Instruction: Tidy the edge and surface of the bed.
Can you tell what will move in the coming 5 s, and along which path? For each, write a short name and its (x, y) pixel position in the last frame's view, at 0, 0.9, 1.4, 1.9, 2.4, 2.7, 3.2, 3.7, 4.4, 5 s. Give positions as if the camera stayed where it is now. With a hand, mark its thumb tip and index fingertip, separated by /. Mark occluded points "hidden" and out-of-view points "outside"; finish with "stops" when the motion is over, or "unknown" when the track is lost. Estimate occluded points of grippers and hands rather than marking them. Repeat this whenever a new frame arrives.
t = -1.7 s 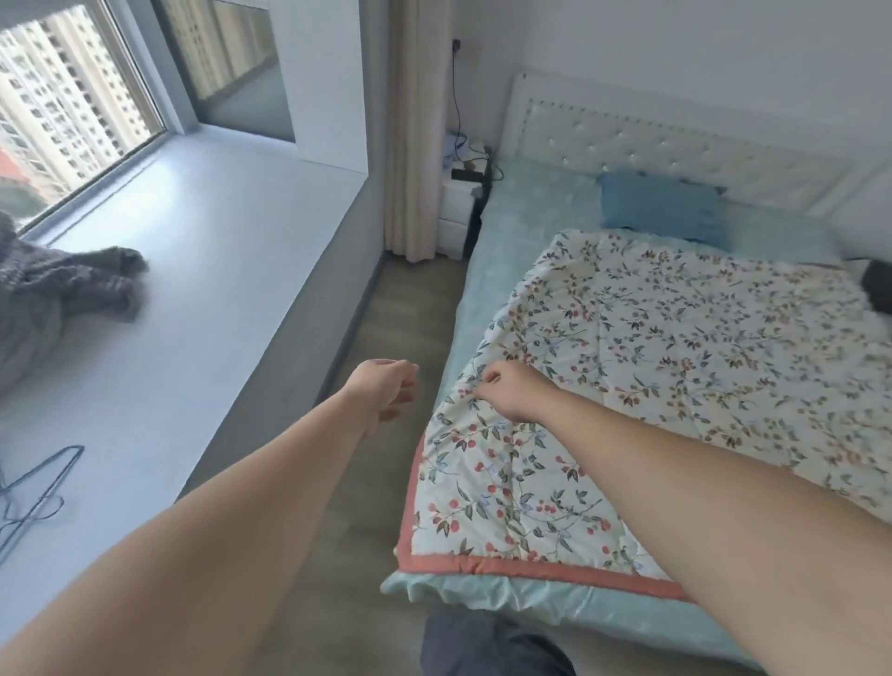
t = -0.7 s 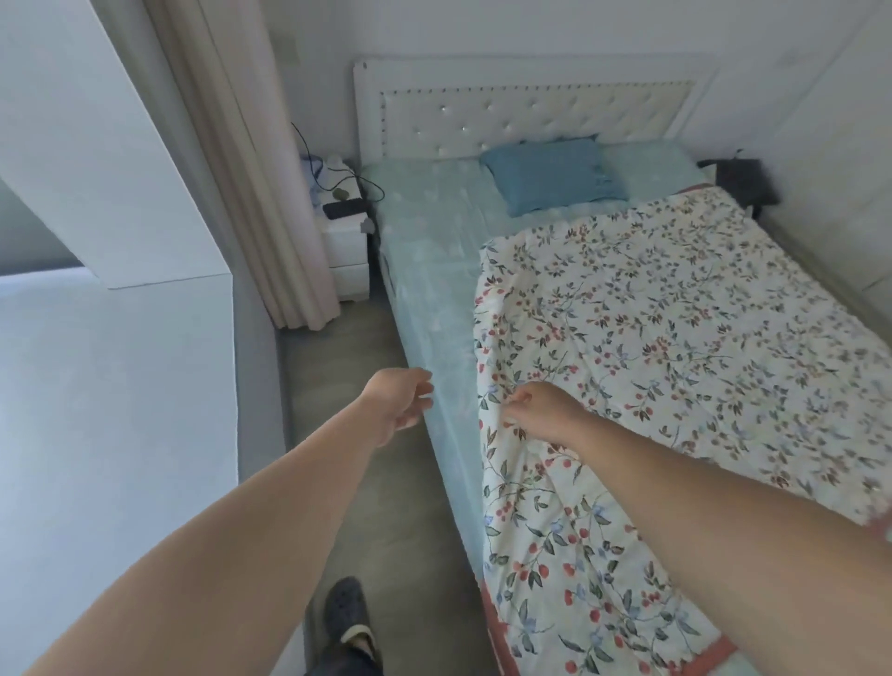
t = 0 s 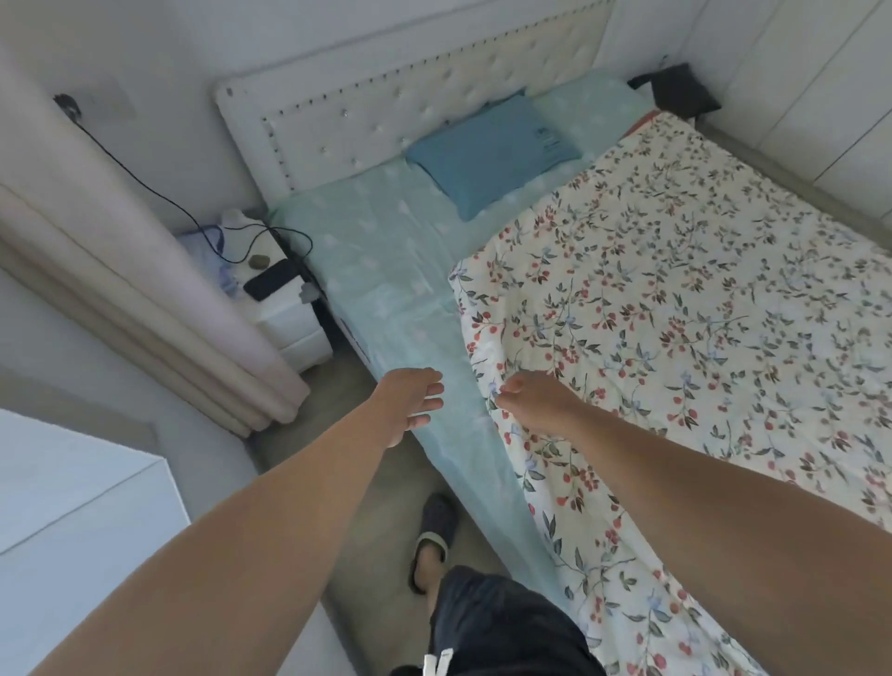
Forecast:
floral quilt with orange trim: (697, 328) (697, 328) (581, 368) (667, 381) (677, 385) (657, 371) (603, 337) (542, 328) (506, 309) (505, 302)
left hand: (434, 374)/(442, 379) (443, 292)/(443, 292) (448, 319)/(450, 321) (509, 298)/(502, 295) (538, 313)/(527, 305) (536, 301)/(530, 316) (455, 296)/(449, 294) (376, 298)/(376, 302) (325, 281)/(328, 282) (312, 279)/(314, 279)
right hand: (506, 400)/(523, 414) (476, 314)/(489, 322) (480, 333)/(491, 330) (598, 321)/(596, 320) (573, 326)/(579, 335) (542, 332)/(541, 336) (463, 324)/(464, 328) (397, 302)/(402, 312) (370, 270)/(366, 271) (374, 242)/(374, 244)

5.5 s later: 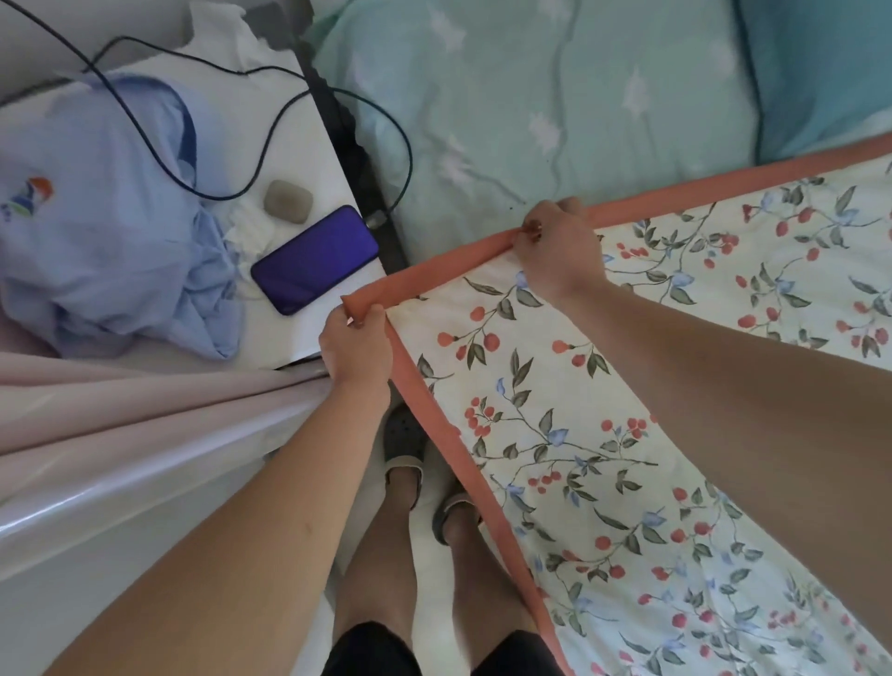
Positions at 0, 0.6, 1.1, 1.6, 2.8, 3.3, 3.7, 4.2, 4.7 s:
floral quilt with orange trim: (683, 404) (677, 398) (689, 398) (698, 380) (742, 441) (720, 497) (723, 567) (737, 588) outside
left hand: (373, 301)/(371, 299) (450, 338)/(446, 324) (440, 287)/(431, 294) (447, 280)/(434, 282) (511, 410)/(468, 385) (516, 521)/(508, 520) (490, 545)/(489, 558) (524, 628)/(523, 624) outside
right hand: (528, 232)/(530, 232) (522, 300)/(523, 279) (514, 326)/(516, 283) (509, 315)/(527, 272) (536, 494)/(527, 476) (568, 550)/(566, 513) (596, 586)/(593, 543) (617, 631)/(617, 590) outside/(675, 670)

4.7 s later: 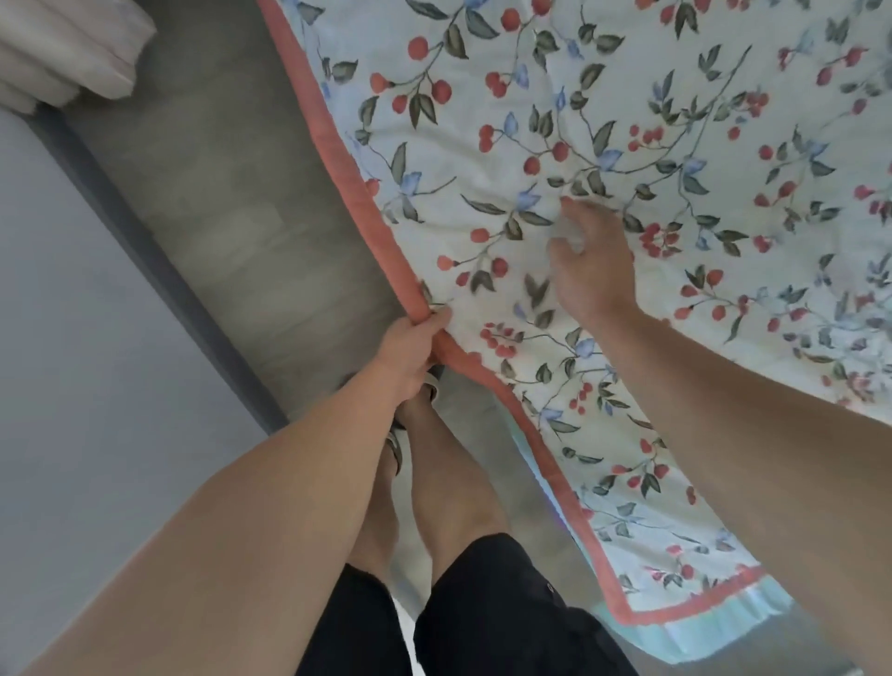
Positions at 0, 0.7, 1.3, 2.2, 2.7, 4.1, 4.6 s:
floral quilt with orange trim: (641, 209) (713, 390) (727, 521) (766, 652) (794, 654) outside outside
left hand: (450, 313)/(452, 315) (486, 404)/(475, 408) (559, 494)/(554, 498) (594, 602)/(593, 600) (626, 646)/(628, 652) outside outside
right hand: (556, 240)/(562, 211) (576, 384)/(574, 349) (629, 495)/(635, 456) (684, 588)/(689, 544) (740, 601)/(734, 592) outside outside

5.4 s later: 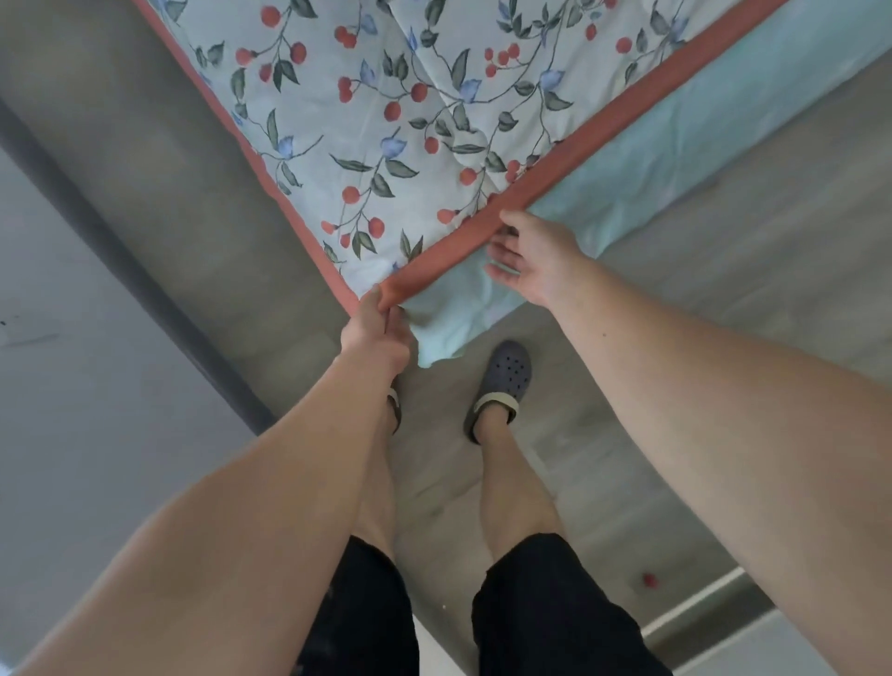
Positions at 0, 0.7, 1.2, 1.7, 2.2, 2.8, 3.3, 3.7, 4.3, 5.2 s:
floral quilt with orange trim: (418, 98) (459, 86) (463, 127) (503, 50) (559, 22) outside outside outside outside outside
left hand: (386, 281)/(390, 289) (366, 305)/(376, 311) (398, 364)/(405, 356) (527, 249)/(538, 259) (556, 259)/(554, 259) (615, 184)/(620, 195) (724, 99)/(713, 109) (730, 142)/(737, 145) (840, 26)/(834, 36) outside
right hand: (498, 219)/(495, 229) (494, 230)/(490, 238) (503, 282)/(499, 289) (612, 162)/(604, 173) (661, 167)/(656, 179) (716, 75)/(709, 95) outside (860, 48)/(858, 57) outside outside

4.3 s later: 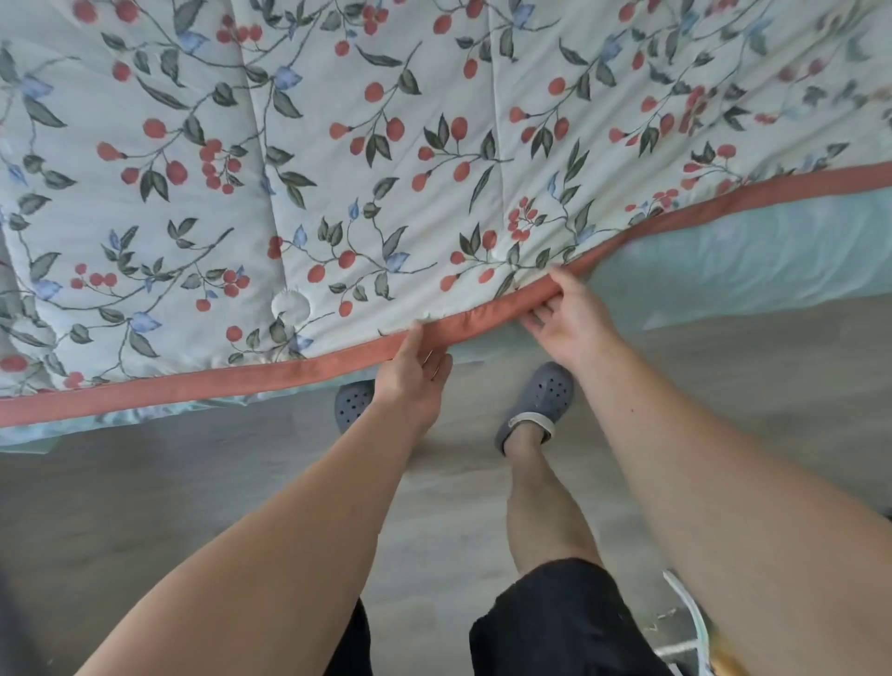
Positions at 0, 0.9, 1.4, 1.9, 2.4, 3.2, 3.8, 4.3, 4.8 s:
floral quilt with orange trim: (404, 153) (502, 176) (548, 130) (585, 134) (614, 138) (682, 123) (707, 121) (743, 120) (757, 147)
left hand: (424, 325)/(432, 327) (538, 332)/(544, 341) (636, 276)/(638, 279) (712, 271)/(712, 280) (699, 298)/(696, 301) (861, 243)/(852, 260) outside outside outside
right hand: (544, 266)/(536, 269) (655, 298)/(647, 307) (764, 217)/(729, 222) (792, 239)/(776, 241) (808, 254)/(797, 255) outside outside outside outside

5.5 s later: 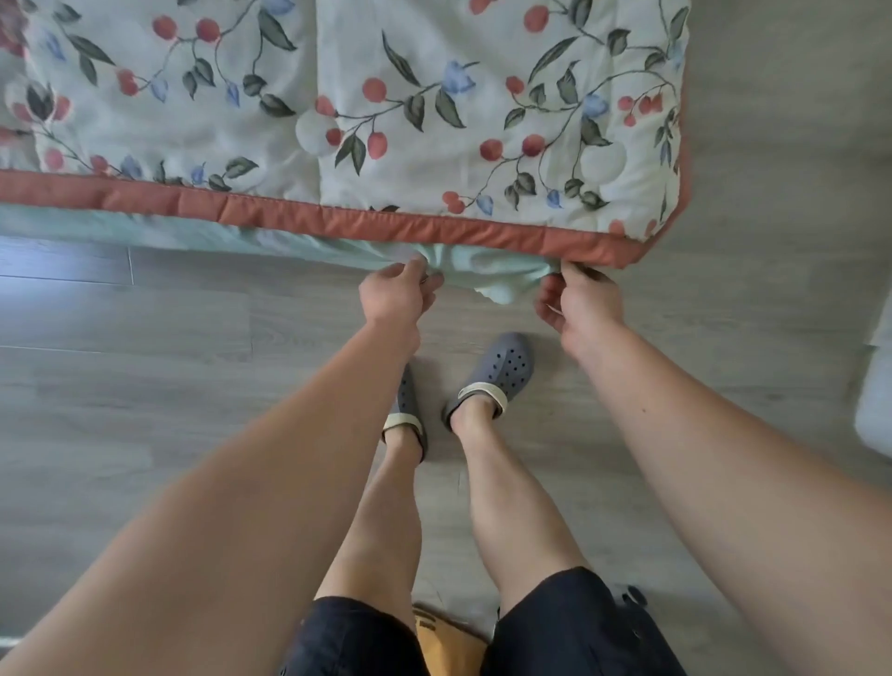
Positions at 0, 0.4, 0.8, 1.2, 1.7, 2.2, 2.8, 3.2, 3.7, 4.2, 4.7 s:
light blue bed sheet: (467, 265) (459, 270) (388, 260) (344, 259) (257, 250) (100, 230) (24, 236) (47, 248) outside outside outside
left hand: (419, 266)/(425, 276) (410, 282)/(403, 302) (329, 244)/(340, 267) (321, 271)/(319, 279) (216, 260)/(225, 283) (81, 243)/(116, 238) outside outside outside outside outside
right hand: (560, 260)/(550, 270) (600, 274)/(593, 308) (453, 249)/(450, 265) (456, 269)/(451, 298) (347, 263)/(337, 288) (182, 290)/(159, 235) (168, 309)/(133, 276) (62, 239)/(20, 157) outside outside outside

